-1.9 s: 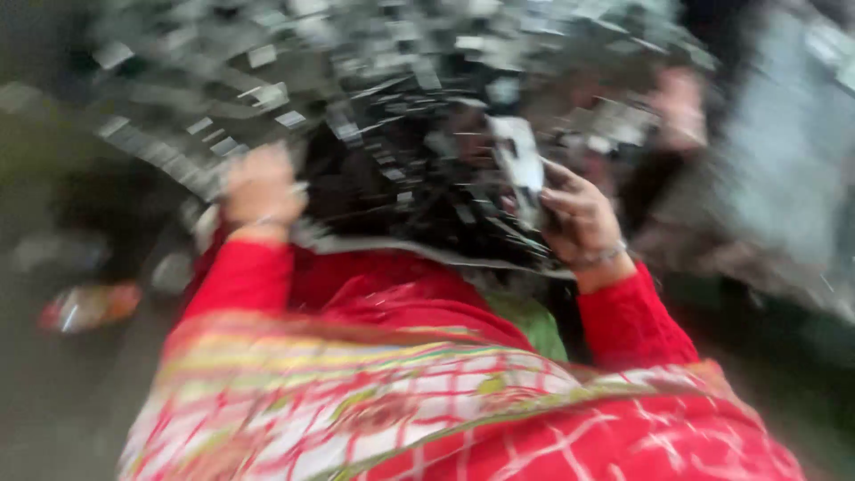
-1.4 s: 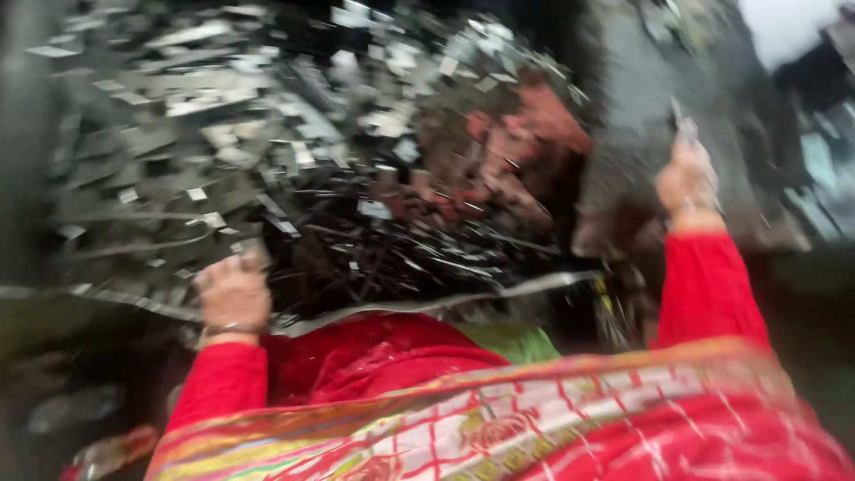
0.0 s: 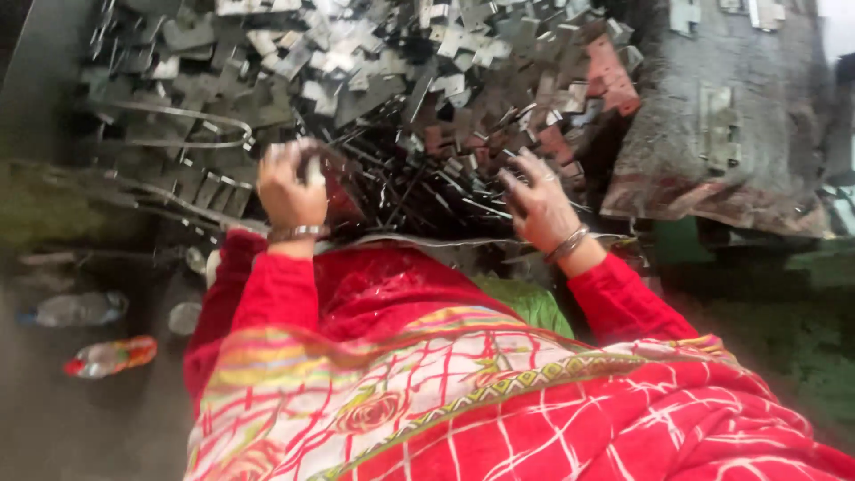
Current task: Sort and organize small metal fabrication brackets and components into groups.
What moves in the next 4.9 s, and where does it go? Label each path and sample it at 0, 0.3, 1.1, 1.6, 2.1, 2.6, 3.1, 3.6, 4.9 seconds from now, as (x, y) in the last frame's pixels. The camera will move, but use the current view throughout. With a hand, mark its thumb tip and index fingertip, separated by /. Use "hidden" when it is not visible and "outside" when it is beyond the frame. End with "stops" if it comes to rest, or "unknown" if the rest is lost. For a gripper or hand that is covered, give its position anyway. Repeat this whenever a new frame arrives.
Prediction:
steel hinge: hidden hidden (508, 143) (451, 151) (433, 181) outside (806, 123) (817, 128) (793, 128)
steel hinge: hidden hidden hidden hidden hidden (295, 221) (314, 212) (309, 212) (285, 205)
left hand: (317, 157)/(309, 149) (246, 133)/(242, 131) (334, 166)/(337, 155) (277, 159)/(287, 144) (393, 205)/(395, 171) (292, 227)/(248, 205) (290, 191)/(293, 187) (282, 201)/(279, 197) (270, 206)/(260, 199)
right hand: (508, 200)/(501, 173) (464, 165)/(451, 130) (531, 132)/(513, 132) (465, 177)/(456, 141) (465, 196)/(440, 169) (833, 146)/outside (733, 128)/(762, 134) (745, 145)/(776, 138) (763, 154)/(781, 144)

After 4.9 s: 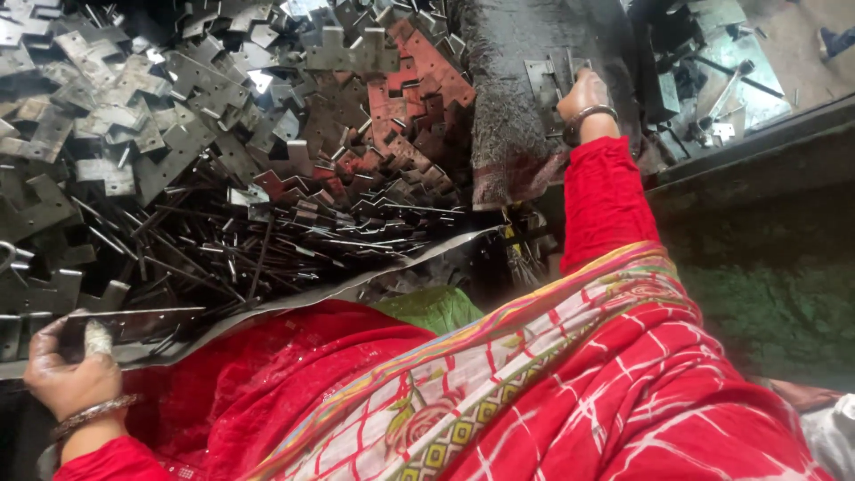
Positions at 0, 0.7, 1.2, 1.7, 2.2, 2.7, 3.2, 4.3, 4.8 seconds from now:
steel hinge: (120, 321) (106, 340) (65, 332) outside (238, 291) (121, 322) (97, 329) (451, 78) (470, 36)
steel hinge: hidden hidden hidden hidden hidden hidden hidden (118, 298) outside
left hand: (99, 330)/(81, 328) (80, 357)/(59, 328) (40, 351)/(25, 341) outside (254, 306)/(234, 287) (155, 267)/(163, 268) (138, 290)/(136, 278) (152, 303)/(126, 299) (156, 276)/(146, 261)
right hand: (566, 99)/(576, 86) (569, 86)/(589, 62) (543, 89)/(561, 76) (277, 214)/(236, 179) (292, 157)/(285, 150) (390, 96)/(395, 74) (341, 175)/(331, 148) (476, 112)/(475, 84) (480, 66)/(479, 56)

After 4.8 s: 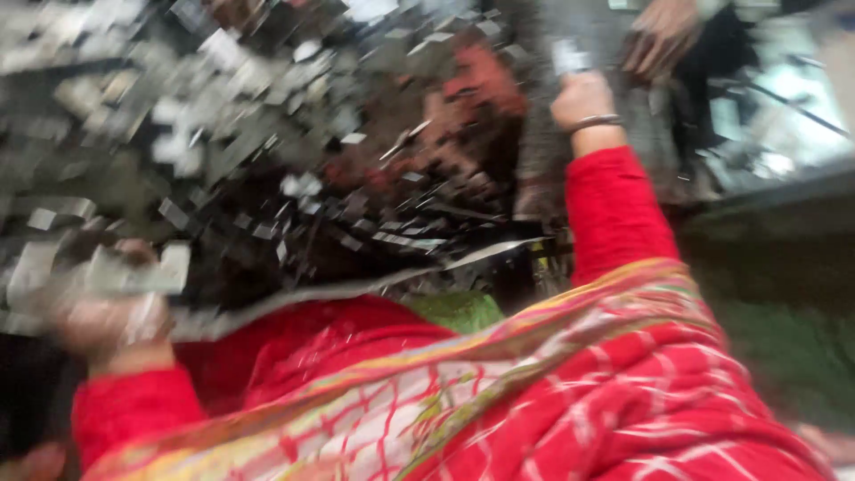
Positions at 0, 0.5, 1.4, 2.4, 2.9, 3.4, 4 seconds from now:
steel hinge: (570, 60) (610, 75) (610, 75) hidden hidden hidden hidden
steel hinge: (107, 271) (251, 258) (157, 263) (246, 254) (420, 129) (594, 68) (566, 86)
steel hinge: hidden hidden hidden hidden hidden (224, 223) (109, 204)
left hand: (242, 240)/(236, 225) (238, 262)/(239, 249) (328, 209)/(314, 207) (324, 223)/(321, 216) (198, 244)/(189, 237) (227, 241)/(211, 212) (173, 224)/(159, 200)
right hand: (571, 90)/(570, 81) (410, 145)/(403, 130) (428, 142)/(427, 130) (291, 278)/(258, 256) (452, 162)/(445, 130) (591, 101)/(607, 55) (401, 140)/(387, 111)

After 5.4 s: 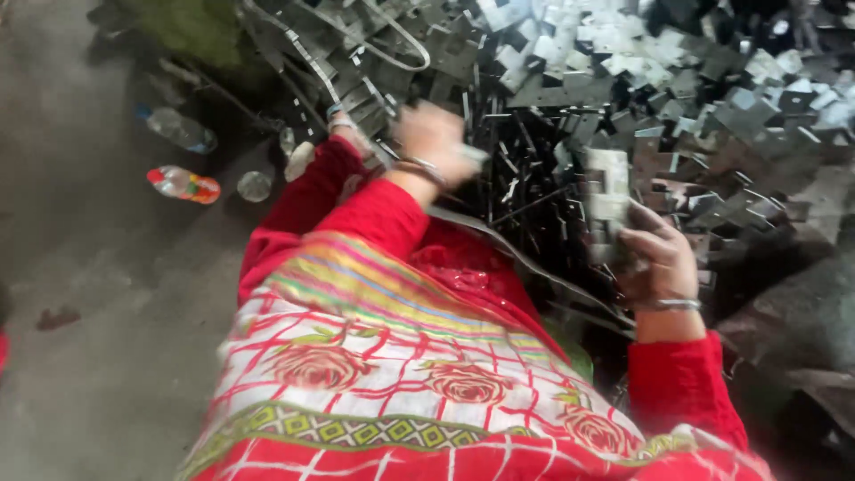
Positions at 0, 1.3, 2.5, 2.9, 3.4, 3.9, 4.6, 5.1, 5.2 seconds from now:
steel hinge: (607, 203) outside outside outside hidden hidden hidden hidden hidden
steel hinge: hidden hidden hidden hidden (511, 143) (485, 109) (508, 187) (706, 184) outside
left hand: (478, 158)/(451, 139) (395, 109)/(387, 102) (478, 88)/(469, 23) (500, 52)/(473, 23) (481, 119)/(515, 86) (439, 114)/(431, 101) (527, 170)/(537, 154) (540, 151)/(546, 133) (511, 104)/(485, 69)
right hand: (624, 232)/(616, 196) (655, 194)/(686, 158) (771, 188)/(759, 160) (706, 195)/(696, 183) (655, 140)/(689, 82) (612, 127)/(618, 118) (621, 199)/(620, 167) (723, 228)/(739, 194) outside

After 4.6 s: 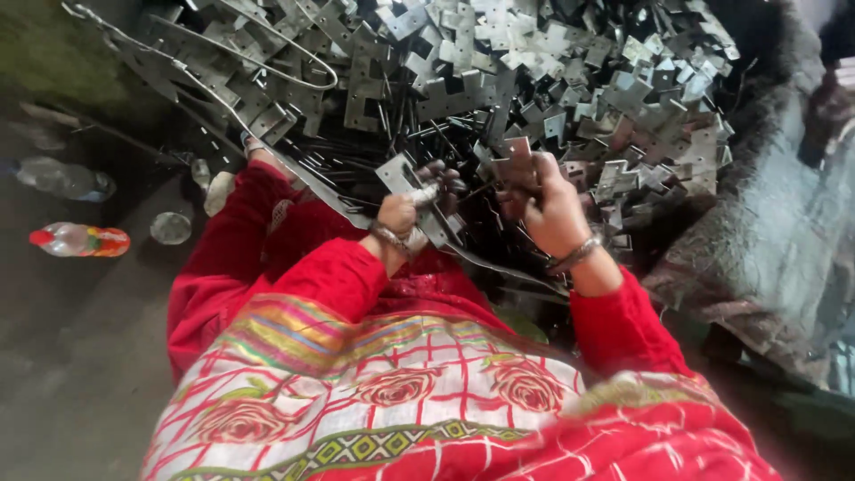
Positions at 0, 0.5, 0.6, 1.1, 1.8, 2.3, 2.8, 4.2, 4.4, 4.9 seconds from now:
steel hinge: (417, 198) (584, 166) (736, 172) (796, 222) hidden hidden hidden hidden hidden hidden
steel hinge: hidden hidden hidden hidden (347, 58) (366, 78) (361, 119) (559, 201) (685, 172) (774, 186)
left hand: (433, 177)/(440, 160) (442, 157)/(443, 139) (405, 116)/(373, 86) (372, 121)/(360, 101) (362, 98)/(355, 88) (363, 111)/(360, 71) (372, 148)/(380, 133) (298, 120)/(290, 120) (298, 161)/(273, 124) (321, 160)/(312, 127)
right hand: (519, 191)/(512, 162) (608, 202)/(614, 169) (724, 215)/(748, 187) (687, 155)/(697, 130) (469, 76)/(467, 64) (577, 177)/(569, 132) (568, 171)/(542, 139) (581, 217)/(565, 181) (683, 211)/(699, 181) (747, 206)/(768, 195)

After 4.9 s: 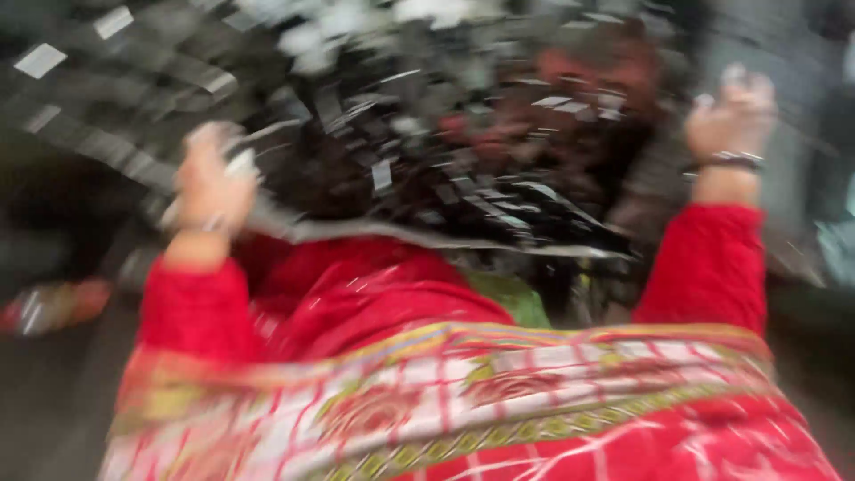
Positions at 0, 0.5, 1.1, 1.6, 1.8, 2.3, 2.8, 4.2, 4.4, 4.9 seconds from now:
U-shaped bent metal rod: (189, 71) (189, 71) (189, 71) (189, 71) (189, 71) (189, 71) (189, 71) (299, 129) (300, 128) (302, 84)
notched steel hinge leaf: hidden (264, 164) (139, 171) (356, 172) (354, 175) (300, 112) (400, 140) hidden hidden hidden
notched steel hinge leaf: hidden hidden (323, 134) (485, 88) (496, 100) (502, 107) (432, 155) hidden hidden hidden
left hand: (251, 164)/(232, 131) (241, 162)/(221, 155) (133, 154)/(119, 143) (330, 168)/(339, 154) (328, 175)/(331, 177) (332, 118)/(332, 96) (414, 165)/(402, 128) (383, 196)/(390, 189) (400, 222)/(404, 215) (263, 153)/(217, 117)
right hand: (710, 110)/(730, 94) (338, 172)/(311, 147) (357, 126)/(347, 111) (509, 91)/(493, 42) (538, 98)/(525, 71) (504, 126)/(505, 95) (434, 183)/(427, 141) (398, 131)/(379, 142) (366, 158)/(353, 149) (359, 153)/(344, 85)

